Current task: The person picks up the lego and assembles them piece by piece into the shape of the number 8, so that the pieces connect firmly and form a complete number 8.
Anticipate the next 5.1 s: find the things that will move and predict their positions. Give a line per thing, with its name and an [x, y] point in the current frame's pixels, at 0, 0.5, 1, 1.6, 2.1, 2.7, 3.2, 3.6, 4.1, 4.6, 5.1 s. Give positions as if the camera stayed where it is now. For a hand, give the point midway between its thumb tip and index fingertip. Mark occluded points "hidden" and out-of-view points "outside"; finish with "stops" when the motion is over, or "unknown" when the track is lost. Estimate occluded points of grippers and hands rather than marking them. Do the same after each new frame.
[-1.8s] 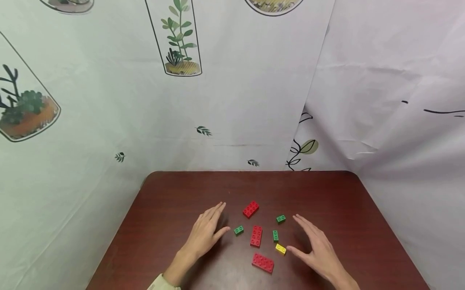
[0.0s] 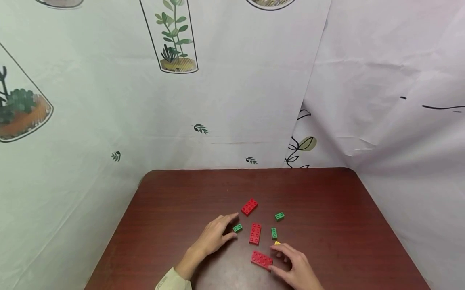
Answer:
small green lego brick: [238, 228] [238, 228] [238, 228] [238, 229] [238, 230] [238, 232] [237, 236] [239, 241] [243, 247] [246, 250] [246, 252]
left hand: [234, 227] [236, 229] [237, 230] [237, 232] [237, 233] [237, 236] [236, 240] [238, 245] [242, 252] [245, 257] [246, 258]

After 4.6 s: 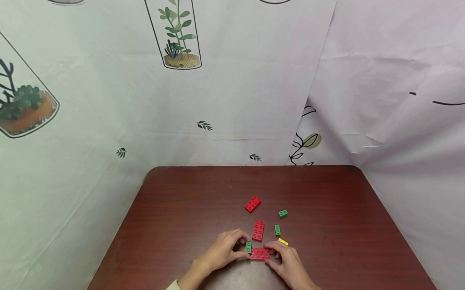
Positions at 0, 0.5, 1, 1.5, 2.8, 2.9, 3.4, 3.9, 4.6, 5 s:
right hand: [261, 259] [261, 259] [261, 258] [261, 258] [261, 257] [261, 257] [261, 257] [262, 257] [275, 242] [282, 240]

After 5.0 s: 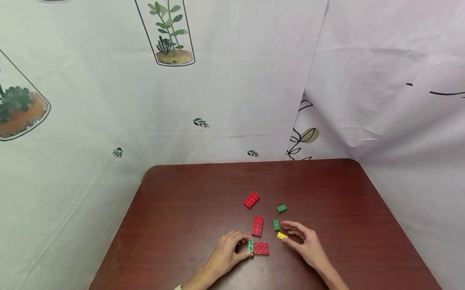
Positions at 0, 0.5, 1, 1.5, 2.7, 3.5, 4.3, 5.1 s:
small yellow lego brick: [282, 236] [282, 237] [282, 237] [280, 238] [280, 237] [278, 241] [274, 243] [268, 245]
right hand: [280, 235] [281, 236] [281, 237] [279, 240] [277, 242] [275, 245] [270, 247] [264, 250]

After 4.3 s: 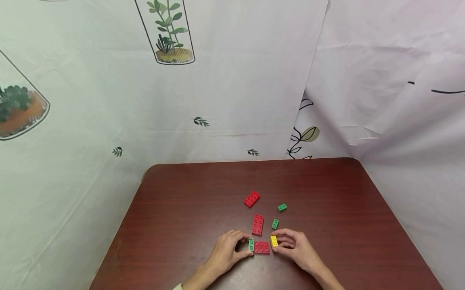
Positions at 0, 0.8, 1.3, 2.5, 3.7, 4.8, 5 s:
left hand: [250, 251] [250, 251] [250, 251] [250, 251] [250, 251] [238, 209] [238, 203]
right hand: [270, 246] [264, 249] [263, 250] [263, 251] [262, 251] [261, 248] [261, 248]

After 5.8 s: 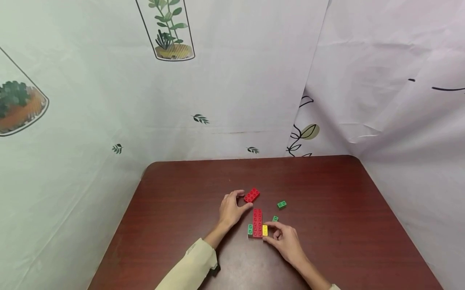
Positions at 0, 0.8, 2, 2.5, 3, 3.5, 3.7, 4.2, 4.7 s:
red lego brick: [257, 232] [258, 224] [258, 223] [258, 223] [258, 223] [258, 222] [258, 222] [258, 224] [258, 226]
small green lego brick: [250, 230] [251, 222] [251, 220] [251, 221] [251, 220] [251, 221] [251, 221] [251, 223] [251, 226]
small yellow lego brick: [265, 230] [265, 223] stops
red lego brick: [251, 196] [251, 195] [251, 196] [251, 195] [253, 195] [255, 199] [257, 202] [258, 212] [258, 217]
red lego brick: [257, 217] [258, 210] stops
left hand: [245, 200] [247, 202] [245, 199] [243, 197] [245, 197] [246, 201] [247, 204] [249, 215] [248, 219]
right hand: [261, 235] [261, 227] stops

